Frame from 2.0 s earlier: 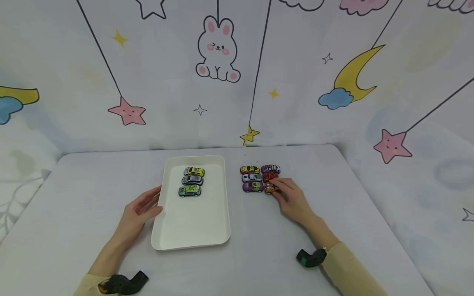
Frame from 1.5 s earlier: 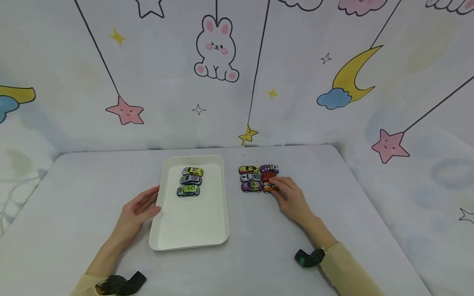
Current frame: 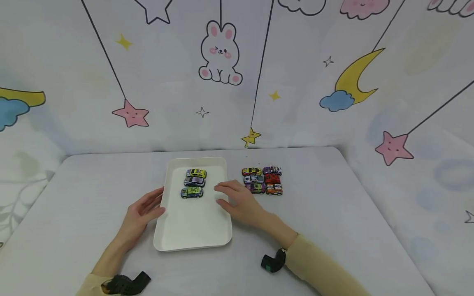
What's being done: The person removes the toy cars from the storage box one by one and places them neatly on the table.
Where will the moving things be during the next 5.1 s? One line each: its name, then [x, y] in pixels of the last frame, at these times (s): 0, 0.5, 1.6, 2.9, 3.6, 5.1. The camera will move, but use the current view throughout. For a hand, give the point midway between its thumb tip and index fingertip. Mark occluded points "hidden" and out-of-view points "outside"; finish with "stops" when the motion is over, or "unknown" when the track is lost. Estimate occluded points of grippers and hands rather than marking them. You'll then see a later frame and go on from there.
green and blue toy car: [192, 192] [192, 192] [194, 192] [236, 174] [273, 170] [292, 171]
right hand: [217, 197] [196, 194] [200, 194] [242, 176] [281, 172] [300, 170]

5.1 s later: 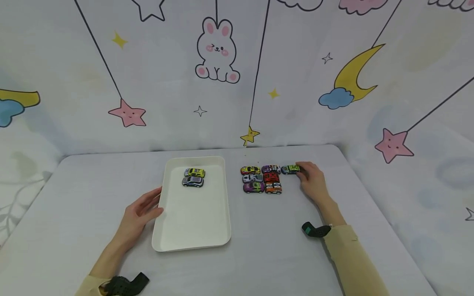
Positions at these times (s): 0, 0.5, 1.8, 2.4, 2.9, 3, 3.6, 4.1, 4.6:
right hand: [299, 169] [299, 169] [299, 169] [299, 169] [300, 169] [297, 167] [245, 173] [203, 182] [200, 184]

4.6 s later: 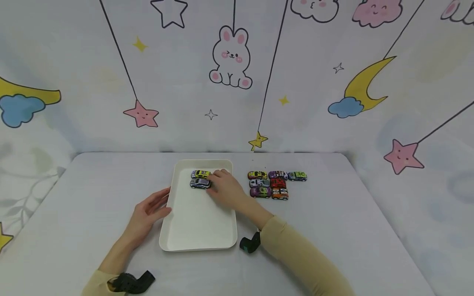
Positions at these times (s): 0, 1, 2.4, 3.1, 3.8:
silver toy car: [201, 183] [203, 184] [245, 180] [275, 179] [296, 177]
right hand: [208, 185] [209, 185] [253, 183] [283, 182] [304, 180]

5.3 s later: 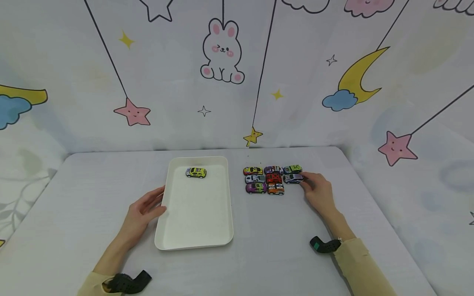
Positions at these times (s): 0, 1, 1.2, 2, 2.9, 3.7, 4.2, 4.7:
right hand: [304, 178] [304, 178] [302, 177] [260, 181] [205, 175] [201, 175] [201, 173] [204, 169]

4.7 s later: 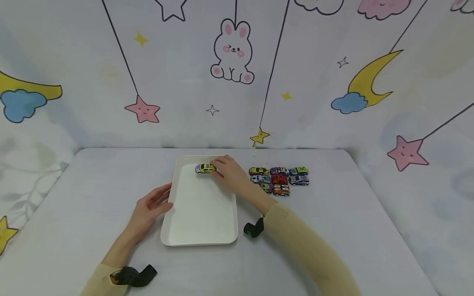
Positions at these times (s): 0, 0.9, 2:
yellow and white toy car: [205, 169] [245, 172] [296, 183]
right hand: [211, 168] [252, 174] [304, 185]

